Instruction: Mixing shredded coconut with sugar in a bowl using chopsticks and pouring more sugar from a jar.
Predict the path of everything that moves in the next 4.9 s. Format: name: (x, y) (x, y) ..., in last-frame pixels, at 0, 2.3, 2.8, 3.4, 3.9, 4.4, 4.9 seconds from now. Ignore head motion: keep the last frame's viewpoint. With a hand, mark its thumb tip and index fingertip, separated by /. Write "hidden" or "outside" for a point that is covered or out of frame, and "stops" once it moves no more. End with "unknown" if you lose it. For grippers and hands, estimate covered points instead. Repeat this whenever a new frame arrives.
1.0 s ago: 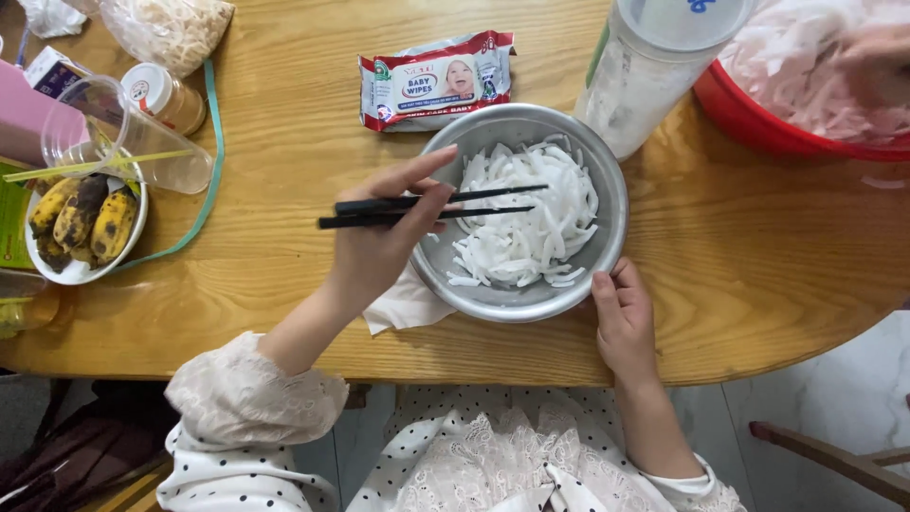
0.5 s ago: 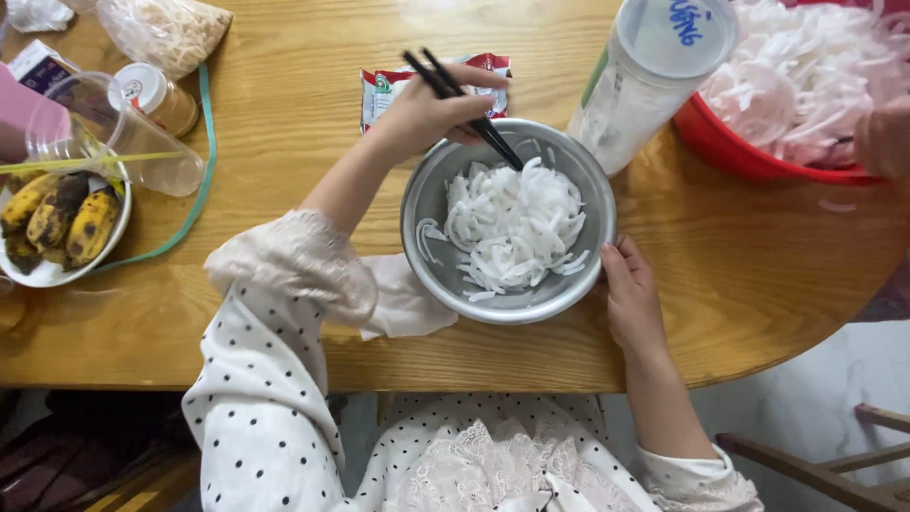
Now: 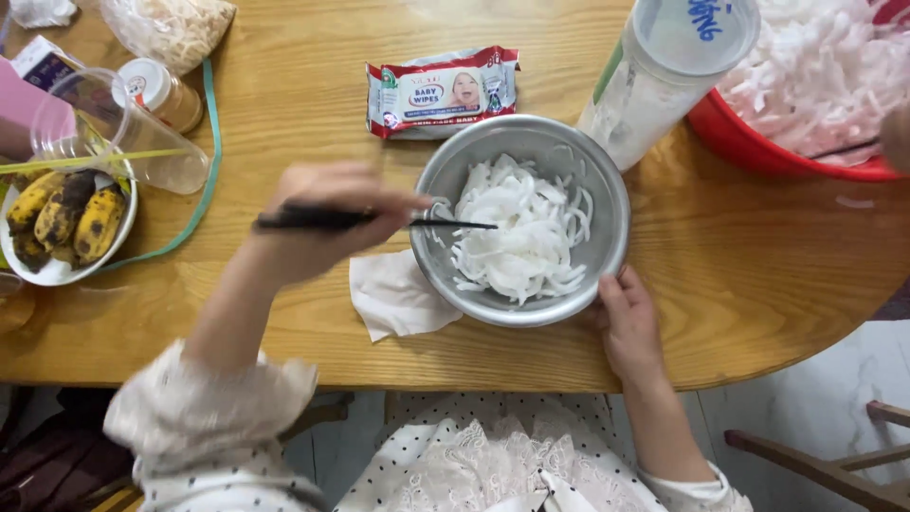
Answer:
pair of black chopsticks: (373, 219) (434, 267) (434, 248) (407, 278) (413, 281) (398, 291) (500, 298)
left hand: (407, 218)/(428, 206) (438, 270)/(439, 251) (452, 248)/(448, 242) (423, 282)/(432, 283) (432, 290)/(431, 284) (414, 303)/(416, 288) (502, 325)/(503, 318)
right hand: (600, 277)/(589, 270) outside unknown

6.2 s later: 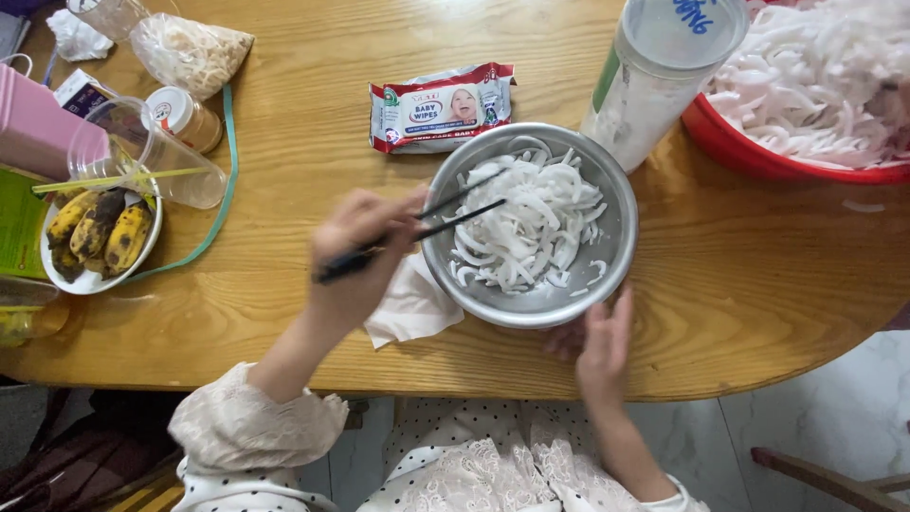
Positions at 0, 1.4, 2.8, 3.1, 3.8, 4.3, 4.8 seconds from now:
pair of black chopsticks: (412, 232) (516, 342) (434, 201) (413, 192) (424, 362) (446, 348) (470, 283)
metal bowl of shredded coconut: (529, 225) (528, 227) (525, 230) (508, 236) (508, 241) (512, 243) (519, 239)
left hand: (414, 226)/(426, 198) (526, 354)/(555, 348) (438, 182)/(445, 163) (422, 172)/(429, 144) (443, 351)/(469, 335) (465, 347)/(491, 344) (480, 292)/(505, 285)
right hand: (607, 304)/(619, 270) (618, 285)/(636, 252) (615, 295)/(635, 257) (554, 342)/(583, 306) (558, 335)/(552, 323) (537, 341)/(533, 346) (532, 342)/(527, 357)

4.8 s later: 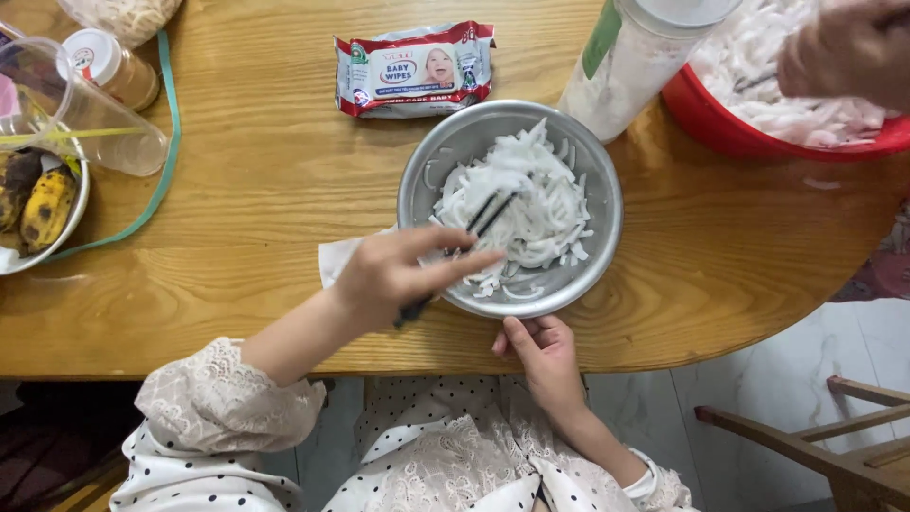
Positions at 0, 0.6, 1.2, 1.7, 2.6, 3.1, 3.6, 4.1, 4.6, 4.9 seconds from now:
pair of black chopsticks: (455, 256) (410, 219) (389, 304) (477, 310) (361, 202) (407, 183) (402, 234) (478, 335) (471, 262) (361, 219)
metal bowl of shredded coconut: (509, 209) (506, 220) (500, 218) (509, 221) (505, 208) (499, 217) (505, 214) (513, 217) (529, 206) (527, 202)
left hand: (465, 266)/(492, 258) (409, 193)/(416, 166) (426, 301)/(446, 270) (489, 314)/(520, 319) (364, 173)/(379, 149) (411, 158)/(417, 132) (428, 222)/(435, 178) (495, 344)/(513, 341) (483, 270)/(502, 268) (375, 201)/(388, 173)
right hand: (512, 316)/(507, 331) (581, 281)/(572, 293) (613, 280)/(605, 264) (570, 303)/(602, 265) (615, 261)/(633, 226) (603, 267)/(624, 229) (594, 300)/(612, 265) (583, 287)/(618, 250) (572, 301)/(614, 267) (627, 275)/(654, 243)

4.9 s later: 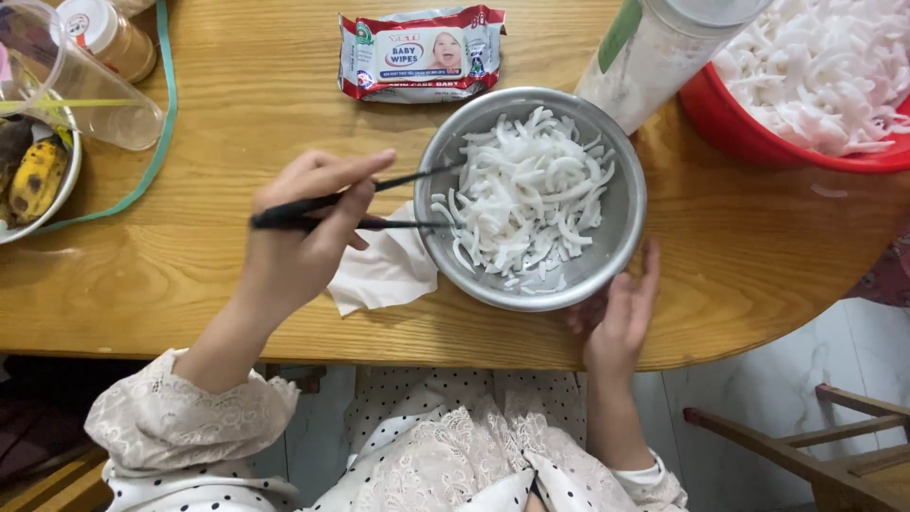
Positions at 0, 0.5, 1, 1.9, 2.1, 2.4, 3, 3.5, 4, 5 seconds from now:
pair of black chopsticks: (358, 208) (441, 197) (424, 152) (428, 235) (414, 244) (393, 284) (482, 245) (395, 312) (513, 315) (422, 209)
metal bowl of shredded coconut: (530, 199) (521, 214) (522, 212) (501, 207) (505, 210) (515, 215) (522, 224) (521, 228) (521, 240) (531, 234)
left hand: (374, 190)/(388, 162) (446, 172)/(451, 148) (438, 133)/(443, 92) (459, 236)/(474, 225) (436, 258)/(455, 245) (417, 301)/(432, 299) (484, 271)/(505, 264) (423, 311)/(448, 309) (524, 324)/(553, 333) (442, 199)/(456, 177)
right hand: (627, 278)/(655, 247) (605, 283)/(647, 243) (620, 265)/(646, 225) (592, 287)/(624, 250) (578, 316)/(610, 279) (624, 278)/(635, 245) (603, 301)/(617, 268) (611, 284)/(633, 252) (587, 307)/(629, 275) (607, 296)/(632, 256)

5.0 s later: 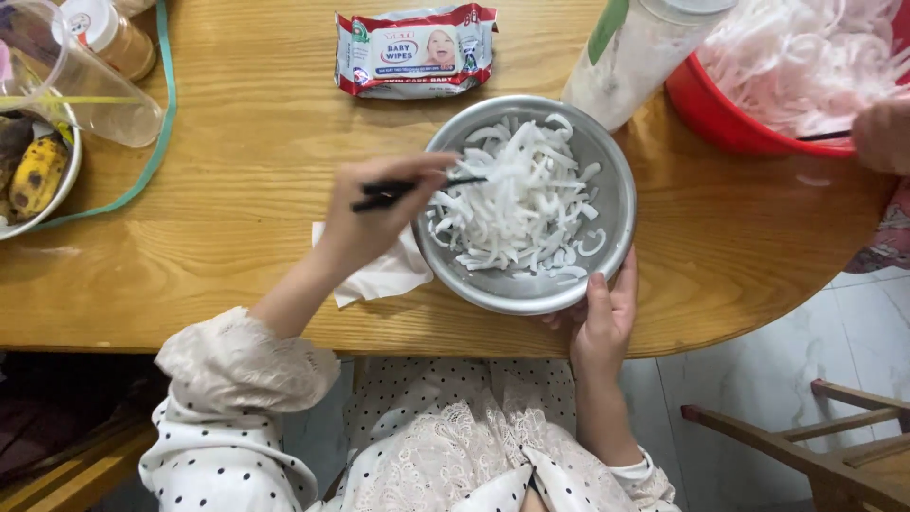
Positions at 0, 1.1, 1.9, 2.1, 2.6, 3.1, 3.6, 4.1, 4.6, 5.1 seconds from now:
pair of black chopsticks: (419, 189) (493, 290) (459, 247) (388, 278) (471, 277) (452, 275) (449, 223) (292, 127) (296, 166) (326, 178)
metal bowl of shredded coconut: (525, 205) (528, 208) (519, 211) (490, 211) (480, 211) (491, 208) (491, 208) (486, 205) stops
left hand: (439, 180)/(452, 158) (512, 296)/(531, 296) (470, 249)/(495, 240) (408, 287)/(446, 278) (479, 280)/(506, 278) (477, 292)/(463, 269) (463, 225)/(474, 226) (312, 112)/(335, 89) (337, 162)/(353, 114) (360, 169)/(376, 122)
right hand: (601, 278)/(625, 240) (600, 290)/(627, 246) (587, 277)/(616, 240) (570, 272)/(596, 233) (552, 278)/(579, 238) (555, 278)/(584, 241) (559, 276)/(589, 239) (608, 280)/(600, 239) (502, 235)/(519, 215) (495, 218)/(510, 215)

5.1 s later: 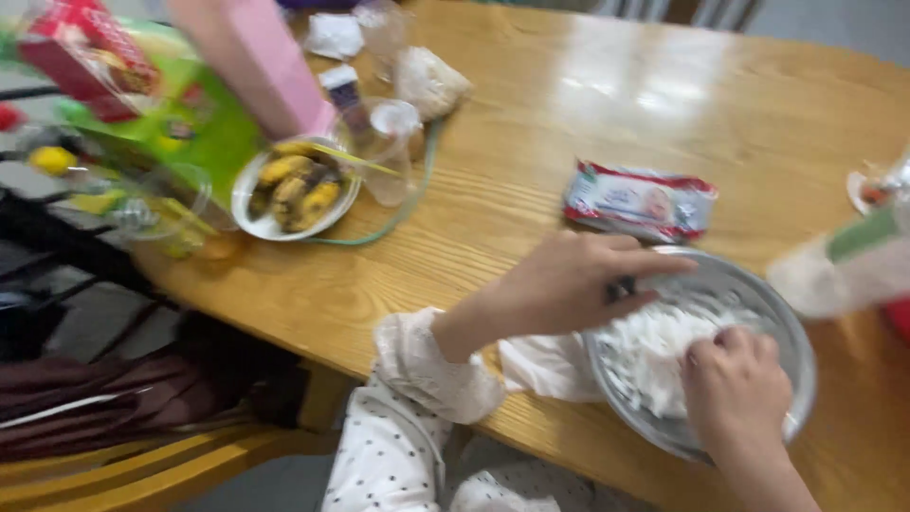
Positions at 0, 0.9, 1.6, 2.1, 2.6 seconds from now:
pair of black chopsticks: (621, 292) (628, 278) (633, 316) (647, 310) (660, 336)
left hand: (659, 295)/(696, 266) (665, 280)/(697, 256) (649, 301)/(689, 294) (674, 319)/(705, 308) (676, 353)/(718, 334)
right hand: (689, 361)/(702, 363) outside (534, 395)/(541, 396) (539, 385)/(527, 369) (544, 370)/(534, 356)

